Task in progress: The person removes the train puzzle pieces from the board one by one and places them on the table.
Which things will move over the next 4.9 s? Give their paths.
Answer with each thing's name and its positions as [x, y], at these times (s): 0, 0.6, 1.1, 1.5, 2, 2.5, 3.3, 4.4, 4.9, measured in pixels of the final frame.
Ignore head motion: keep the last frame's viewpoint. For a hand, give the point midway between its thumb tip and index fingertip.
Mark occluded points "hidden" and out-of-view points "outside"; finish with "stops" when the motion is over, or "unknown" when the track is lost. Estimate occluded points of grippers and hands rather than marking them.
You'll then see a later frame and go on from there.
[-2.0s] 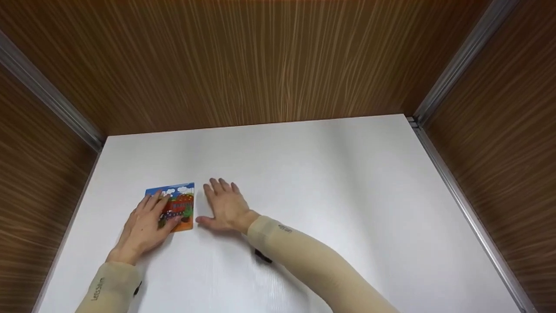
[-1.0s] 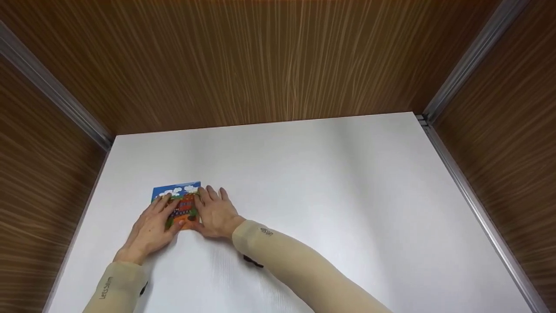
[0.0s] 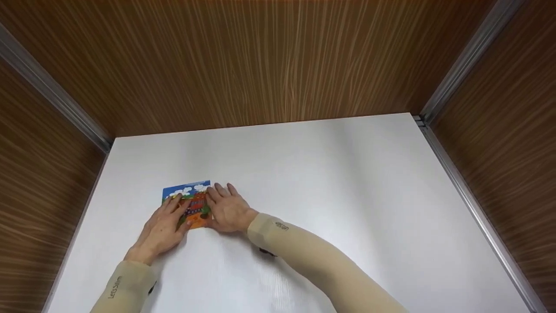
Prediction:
train puzzle board: [186, 206] [217, 203] [256, 203] [278, 201] [289, 195] stops
puzzle piece with cloud and train chimney: [174, 193] [203, 192] [242, 190] [264, 188] [276, 182] stops
puzzle piece with blue sky and clouds: [188, 191] [216, 188] [255, 187] [278, 185] [288, 181] [289, 181] hidden hidden hidden
puzzle piece with cloud and red train roof: [201, 190] [230, 187] [268, 187] [292, 185] [302, 181] [302, 180] hidden hidden hidden
left hand: [195, 208] [226, 207] [265, 206] [288, 205] [300, 200] [315, 211] stops
right hand: [209, 205] [240, 203] [280, 202] [303, 202] [314, 195] [305, 175] [280, 180] [279, 179] [282, 176]

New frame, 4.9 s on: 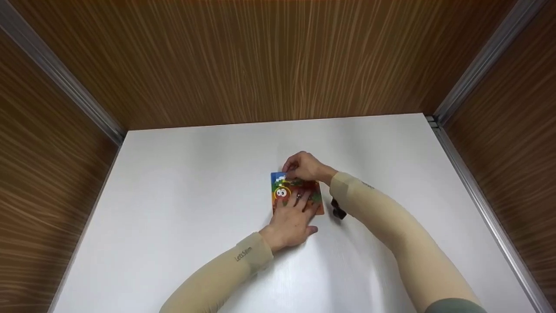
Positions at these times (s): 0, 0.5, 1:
puzzle piece with cloud and train chimney: [282, 180] [285, 176] [301, 168]
right hand: [289, 173] [292, 169] [307, 160]

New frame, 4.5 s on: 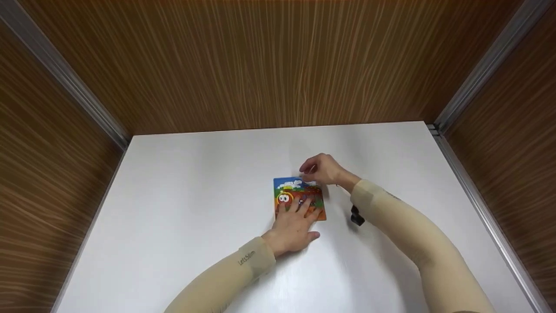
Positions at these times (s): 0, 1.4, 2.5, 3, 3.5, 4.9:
puzzle piece with blue sky and clouds: [298, 184] [297, 183] [300, 177] [319, 173] [340, 172] [357, 176]

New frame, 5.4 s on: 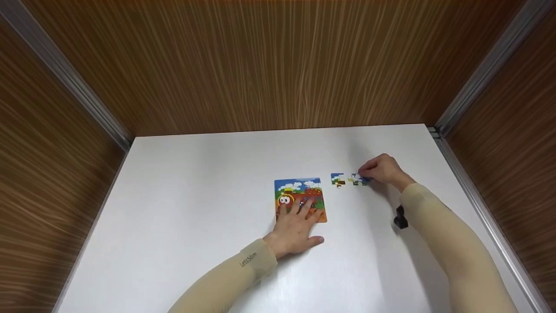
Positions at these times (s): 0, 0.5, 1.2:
right hand: [364, 171] [362, 168] [346, 169]

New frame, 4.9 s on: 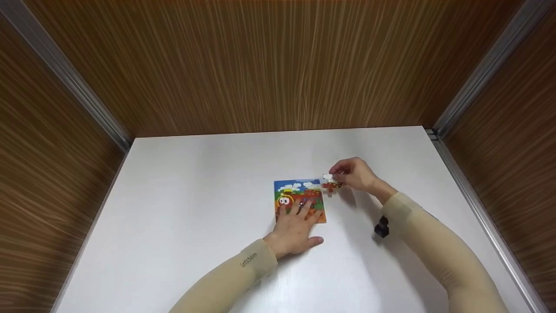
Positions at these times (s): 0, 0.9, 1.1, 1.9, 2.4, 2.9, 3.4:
puzzle piece with cloud and red train roof: [330, 182] [359, 178] [365, 179] [379, 181] stops
right hand: [336, 174] [365, 169] [371, 170] [385, 172] stops

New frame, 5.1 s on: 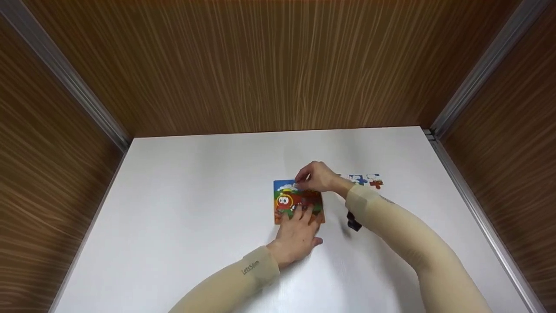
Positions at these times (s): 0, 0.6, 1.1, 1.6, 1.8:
right hand: [300, 183] [292, 195] [292, 196] [293, 192] [293, 191]

